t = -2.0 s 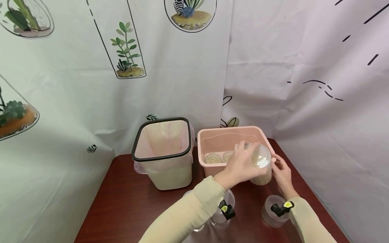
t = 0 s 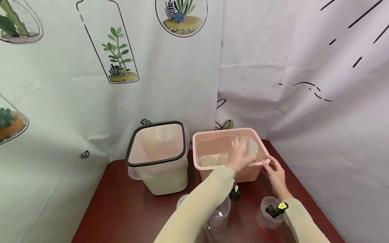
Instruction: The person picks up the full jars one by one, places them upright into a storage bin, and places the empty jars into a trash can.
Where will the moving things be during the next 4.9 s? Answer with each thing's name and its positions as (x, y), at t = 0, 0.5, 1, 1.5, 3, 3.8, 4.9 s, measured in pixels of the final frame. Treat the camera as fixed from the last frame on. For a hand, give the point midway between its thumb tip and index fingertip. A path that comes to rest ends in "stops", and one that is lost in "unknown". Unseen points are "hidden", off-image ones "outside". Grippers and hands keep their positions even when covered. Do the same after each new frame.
left hand: (251, 148) (251, 153) (248, 155) (242, 157) (230, 151) (208, 156) (172, 158)
right hand: (265, 161) (266, 161) (264, 160) (264, 161) (265, 161) (265, 161) (276, 186)

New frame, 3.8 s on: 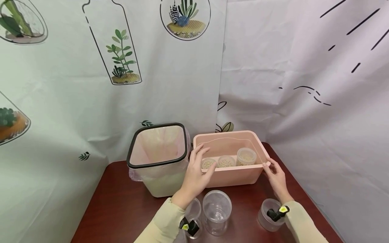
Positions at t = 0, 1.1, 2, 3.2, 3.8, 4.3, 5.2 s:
short empty clear jar: (271, 215) (271, 215) (271, 214) (270, 184) (231, 154) (206, 146) (179, 137)
left hand: (211, 157) (175, 159) (141, 162) (141, 166) stops
right hand: (265, 163) (277, 188) (273, 219) (270, 190) (231, 161) (205, 152) (176, 143)

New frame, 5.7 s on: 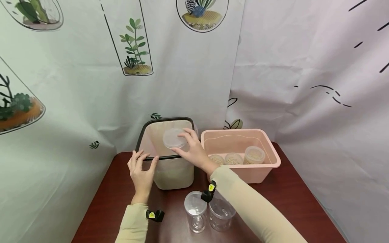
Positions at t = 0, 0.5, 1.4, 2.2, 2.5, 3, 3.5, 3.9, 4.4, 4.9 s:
wide tall empty clear jar: (222, 213) (222, 213) (222, 213) (222, 213) (221, 208) (221, 208) (222, 203) (222, 193) (222, 175) (222, 152)
right hand: (172, 143) (177, 144) (209, 167) (218, 200) (217, 210) (217, 213) (218, 208) (218, 198) (223, 180) (224, 160)

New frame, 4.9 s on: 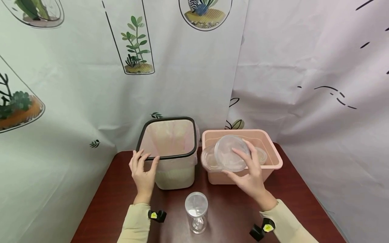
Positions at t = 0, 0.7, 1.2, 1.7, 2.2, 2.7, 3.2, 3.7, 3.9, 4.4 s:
wide tall empty clear jar: (226, 155) (210, 136) (192, 136) (182, 140) (168, 146) stops
right hand: (226, 162) (209, 143) (190, 143) (177, 145) (179, 146) (184, 148) (188, 156) (191, 172) (192, 178) (193, 193)

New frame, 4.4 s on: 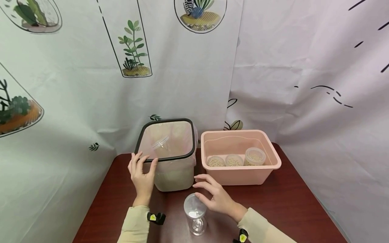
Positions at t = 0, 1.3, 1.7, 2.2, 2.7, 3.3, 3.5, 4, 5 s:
narrow tall empty clear jar: (196, 214) (195, 214) (195, 214) (195, 209) (196, 199) (193, 187) (191, 183) (191, 165) (186, 137)
right hand: (191, 193) (193, 212) (192, 215) (193, 210) (195, 199) (194, 186) (194, 182) (199, 164) (191, 138)

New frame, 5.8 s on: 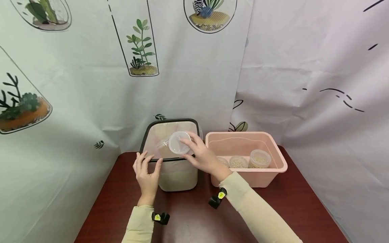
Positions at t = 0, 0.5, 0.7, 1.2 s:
narrow tall empty clear jar: (179, 145) (174, 148) (166, 154) (166, 154)
right hand: (176, 149) (173, 151) (171, 152) (177, 157)

